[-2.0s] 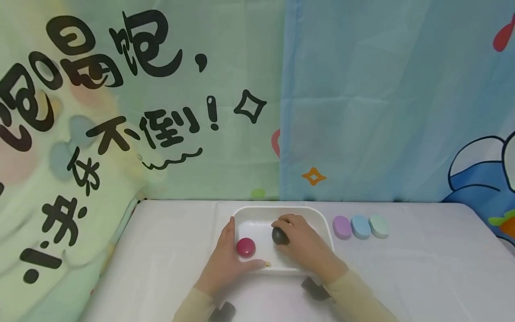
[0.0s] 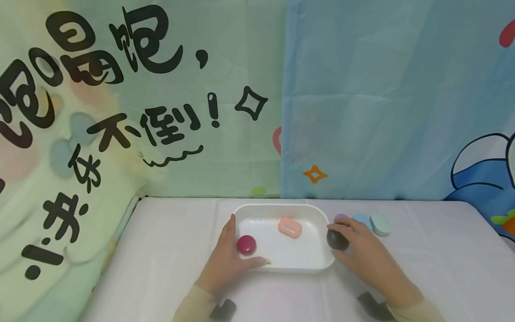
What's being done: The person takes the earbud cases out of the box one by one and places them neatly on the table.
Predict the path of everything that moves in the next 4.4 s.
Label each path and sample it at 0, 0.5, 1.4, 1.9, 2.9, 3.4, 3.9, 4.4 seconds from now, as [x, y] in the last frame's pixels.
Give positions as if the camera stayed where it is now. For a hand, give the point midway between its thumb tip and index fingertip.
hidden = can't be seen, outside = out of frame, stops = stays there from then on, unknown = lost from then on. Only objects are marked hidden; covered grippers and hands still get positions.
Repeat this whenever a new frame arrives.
black oval earbud case: [338, 240] [346, 246] [349, 255] [349, 257] [350, 252] stops
right hand: [344, 233] [352, 239] [353, 249] [354, 249] [344, 231] [323, 225] [308, 225] [301, 227]

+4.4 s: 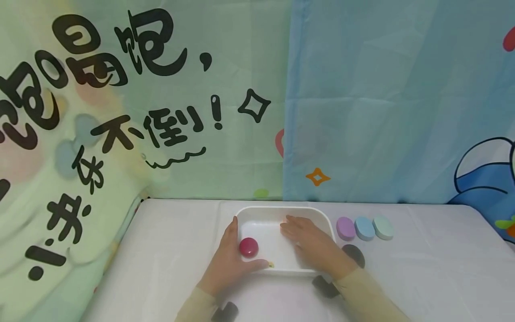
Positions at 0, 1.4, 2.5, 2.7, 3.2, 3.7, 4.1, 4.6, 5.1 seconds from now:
peach pink earbud case: [288, 228] hidden [302, 237] [307, 236] [321, 235] [335, 235] [344, 238] [358, 242] [364, 249]
right hand: [303, 229] [301, 230] [312, 226] [317, 227] [330, 227] [343, 227] [351, 230] [364, 234] [369, 236]

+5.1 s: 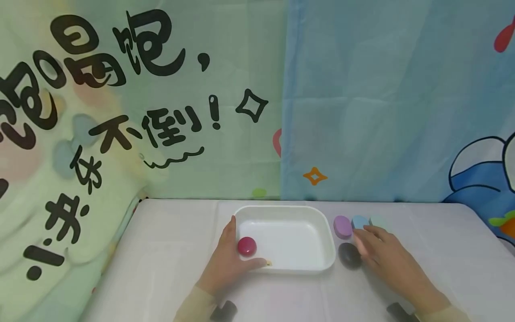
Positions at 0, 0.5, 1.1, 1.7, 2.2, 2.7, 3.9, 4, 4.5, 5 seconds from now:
peach pink earbud case: [361, 247] [365, 251] [367, 254] stops
crimson round earbud case: [247, 247] [247, 247] [247, 247] [247, 247] [247, 247] [247, 247] [247, 246] [248, 246] [255, 240] [265, 236]
right hand: [366, 234] [366, 234] [366, 238] [346, 230] [305, 226] [276, 230] [263, 242] [263, 241] [270, 235] [277, 231]

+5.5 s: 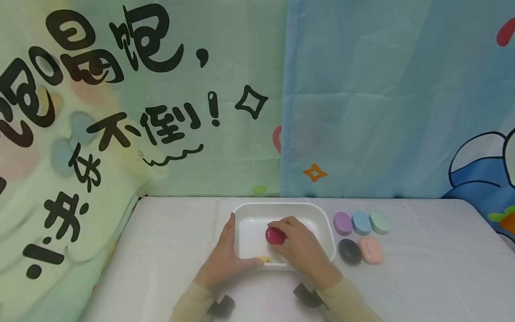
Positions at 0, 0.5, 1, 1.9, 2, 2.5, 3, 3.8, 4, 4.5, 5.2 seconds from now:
crimson round earbud case: [275, 235] [292, 238] [310, 243] [349, 265] [350, 268] [353, 279] stops
right hand: [287, 231] [302, 233] [319, 239] [353, 257] [354, 260] [358, 271] [356, 273] [353, 256] [346, 249] [316, 233] [290, 229]

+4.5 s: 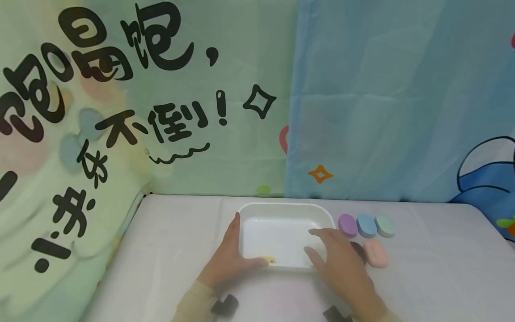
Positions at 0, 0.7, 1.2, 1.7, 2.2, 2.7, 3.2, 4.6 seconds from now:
yellow earbud case: [270, 259] [270, 259] [270, 259] [270, 259] [272, 255] [274, 250] [277, 246] [308, 245]
right hand: [322, 234] [296, 230] [283, 236] [276, 240] [274, 249] [278, 252] [285, 242] [316, 238]

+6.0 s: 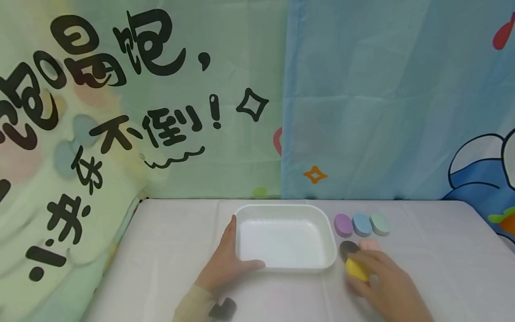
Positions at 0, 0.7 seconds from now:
yellow earbud case: [357, 269] [380, 277]
right hand: [356, 261] [376, 268]

